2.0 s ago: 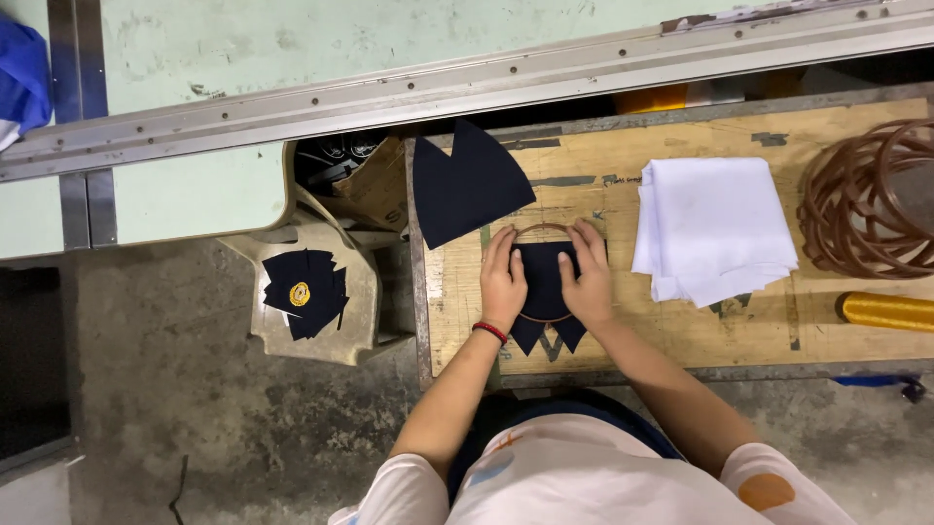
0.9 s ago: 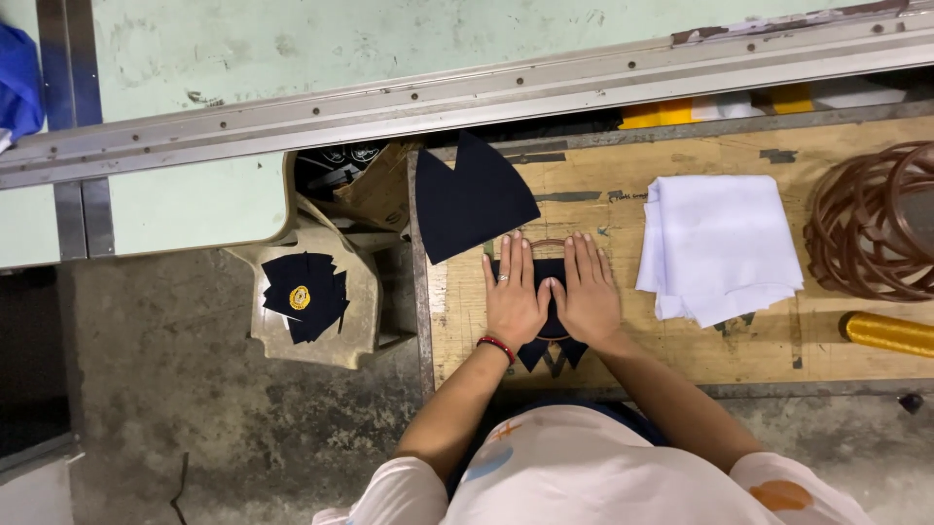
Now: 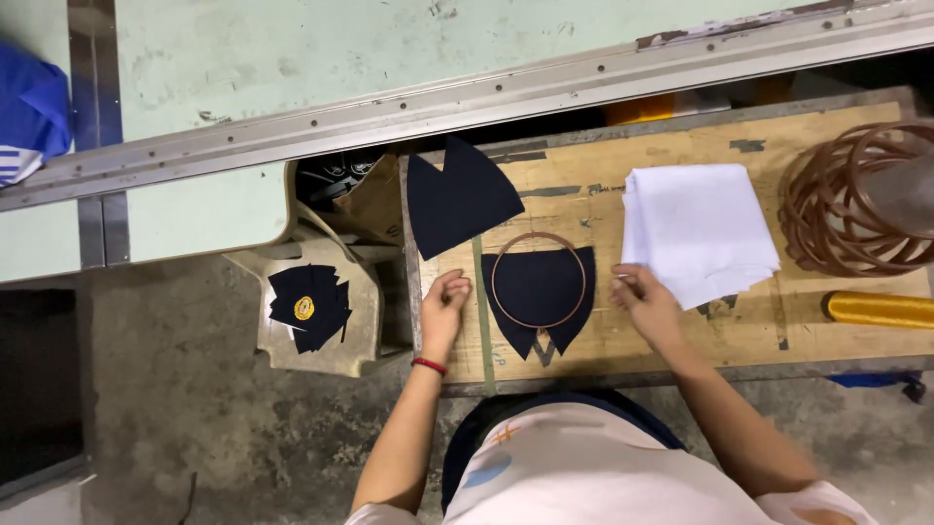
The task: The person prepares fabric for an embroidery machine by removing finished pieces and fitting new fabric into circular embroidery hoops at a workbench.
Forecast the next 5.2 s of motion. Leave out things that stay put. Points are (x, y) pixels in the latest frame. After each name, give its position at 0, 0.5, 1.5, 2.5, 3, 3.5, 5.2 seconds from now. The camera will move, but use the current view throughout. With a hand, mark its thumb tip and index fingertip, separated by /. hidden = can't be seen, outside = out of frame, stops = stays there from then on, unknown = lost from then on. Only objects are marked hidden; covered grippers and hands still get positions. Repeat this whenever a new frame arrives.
brown embroidery hoop with navy fabric: (539, 286) (538, 285) (539, 285) (538, 285) (538, 285) (537, 283) outside
left hand: (467, 287)/(459, 269) (497, 259)/(492, 256) (496, 292)/(485, 296) (519, 317)/(491, 310) (521, 318)/(493, 306) (521, 317)/(492, 303) outside
right hand: (616, 282)/(615, 268) (574, 284)/(591, 267) (577, 282)/(591, 264) (567, 297)/(602, 290) (564, 307)/(593, 295) (566, 302)/(591, 289) outside

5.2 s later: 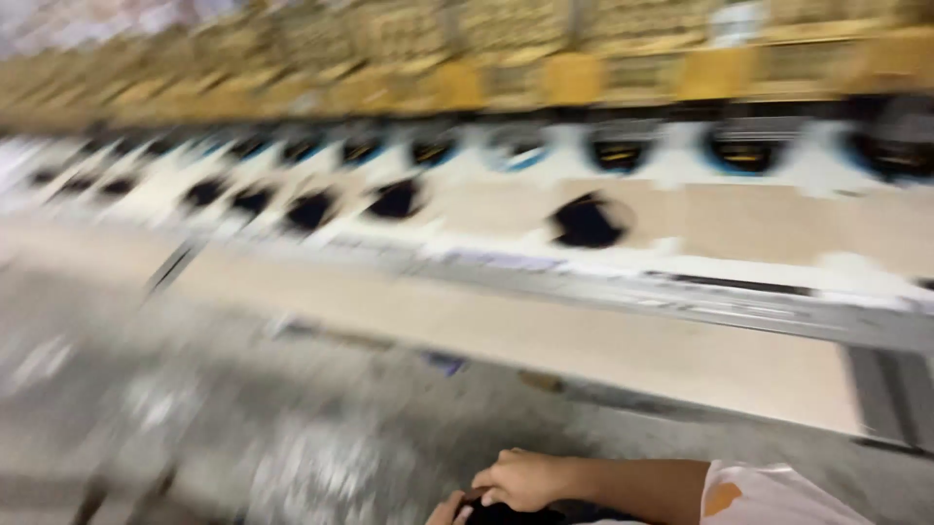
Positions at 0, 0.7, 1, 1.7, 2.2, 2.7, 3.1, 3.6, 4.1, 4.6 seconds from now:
brown embroidery hoop with navy fabric: (511, 513) (660, 291) (896, 208) hidden hidden hidden hidden hidden hidden hidden
left hand: (477, 498)/(477, 498) (573, 310)/(571, 294) (575, 294)/(573, 286) (510, 332)/(519, 307) outside outside outside outside outside outside
right hand: (483, 498)/(477, 497) (704, 295)/(698, 291) (920, 243)/(917, 239) (643, 243)/(626, 223) (383, 464)/(363, 476) outside outside outside outside outside

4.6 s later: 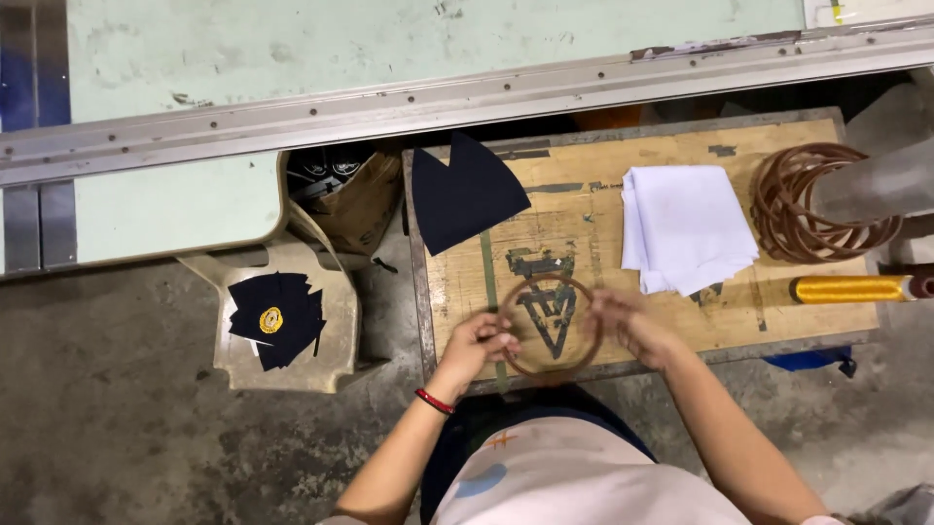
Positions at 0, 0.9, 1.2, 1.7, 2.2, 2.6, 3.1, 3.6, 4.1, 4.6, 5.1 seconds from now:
brown outer hoop ring: (550, 325) (561, 268) stops
brown inner hoop ring: (550, 325) (541, 276) (544, 277) (541, 276) (541, 276) (612, 252) (656, 242) stops
navy notched fabric piece: (464, 194) (464, 194) (464, 194) (464, 194) (465, 190) (469, 190) (545, 261) (546, 298) (559, 293) (545, 291) (547, 291)
left hand: (508, 336)/(510, 322) (520, 308)/(496, 278) (524, 312)/(501, 278) (513, 279)/(500, 260) (477, 241)/(475, 217) (472, 226)/(471, 222) (510, 239)/(507, 238) (513, 289)/(509, 275) (523, 298)/(508, 298) (505, 296)/(496, 300) (505, 296)/(496, 301)
right hand: (594, 312)/(587, 298) (584, 285)/(589, 258) (582, 290)/(588, 255) (583, 282)/(584, 257) (586, 281)/(580, 252) (659, 262)/(656, 232) (558, 313)/(577, 243) (588, 285)/(574, 271) (598, 297)/(602, 277) (592, 294)/(599, 288) (589, 289)/(599, 288)

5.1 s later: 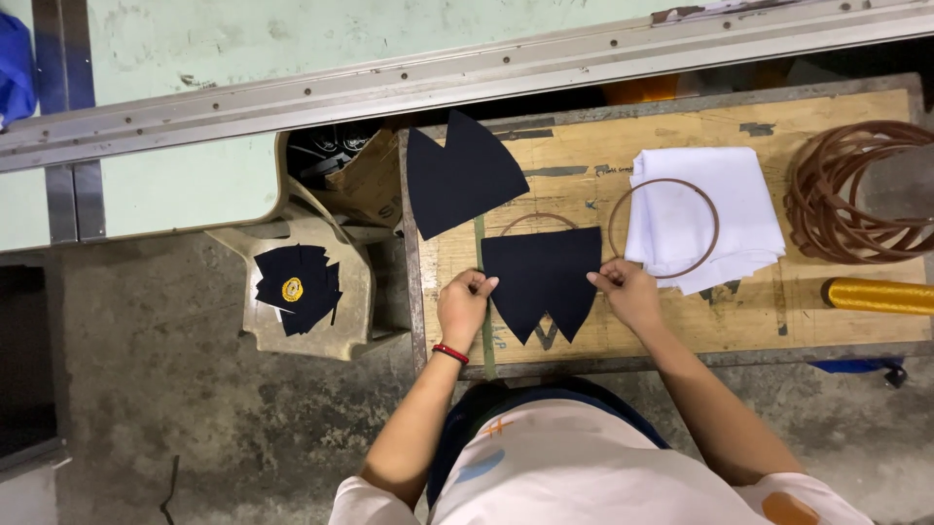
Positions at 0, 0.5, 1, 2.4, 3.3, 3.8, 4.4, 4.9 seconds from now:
brown outer hoop ring: (540, 255) (540, 255) (540, 255) (537, 252) (539, 262) (560, 273) (591, 493) outside
brown inner hoop ring: (664, 227) (663, 227) (541, 263) (537, 255) (539, 261) (560, 273) (591, 492) outside
navy notched fabric piece: (541, 277) (542, 275) (540, 273) (540, 267) (540, 274) (556, 290) (578, 498) outside
left hand: (496, 281)/(488, 286) (495, 276)/(488, 283) (492, 274)/(489, 283) (539, 247)/(512, 211) (462, 251)/(458, 234) (552, 243)/(544, 229) (618, 458)/(620, 454) unknown
right hand: (589, 276)/(600, 276) (626, 281)/(637, 267) (569, 312)/(558, 309) (540, 245)/(559, 207) (606, 232)/(605, 225) (592, 263)/(598, 243) (632, 523)/(629, 494) outside

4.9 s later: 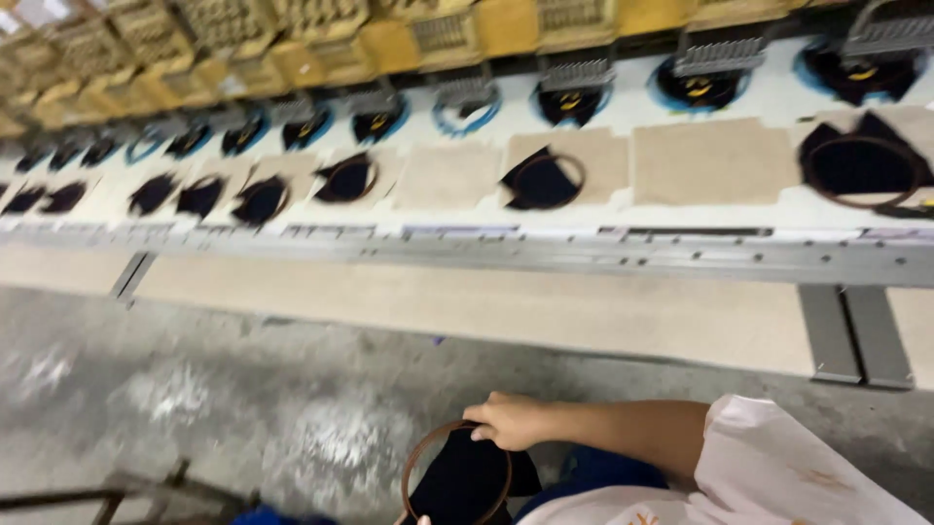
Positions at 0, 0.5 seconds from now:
brown outer hoop ring: (457, 475) (490, 311)
brown inner hoop ring: (457, 475) (490, 311)
navy notched fabric piece: (470, 481) (506, 318)
right hand: (473, 435)/(477, 433) (552, 325)/(544, 312)

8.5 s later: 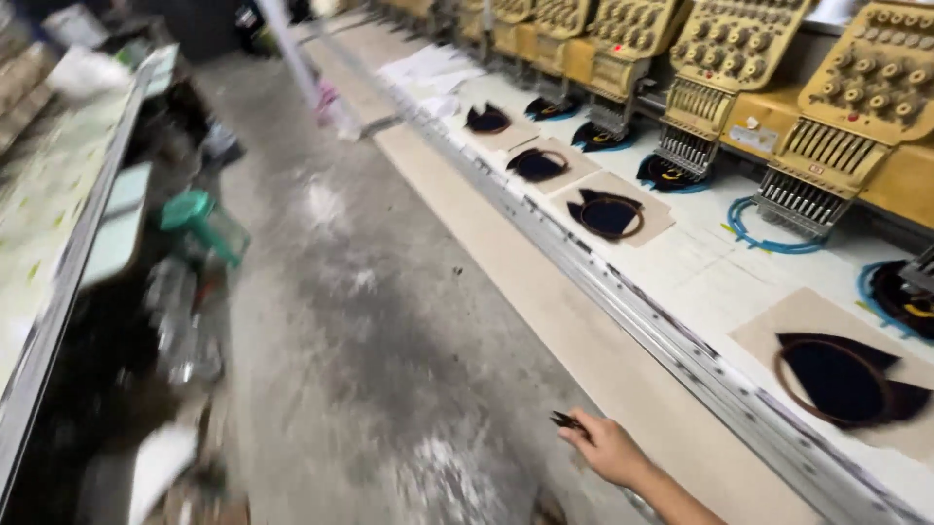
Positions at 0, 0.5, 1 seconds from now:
small black thread snips: (569, 423) (519, 244) (541, 192)
right hand: (563, 432)/(572, 435) (511, 249)/(516, 244) (533, 190)/(542, 187)

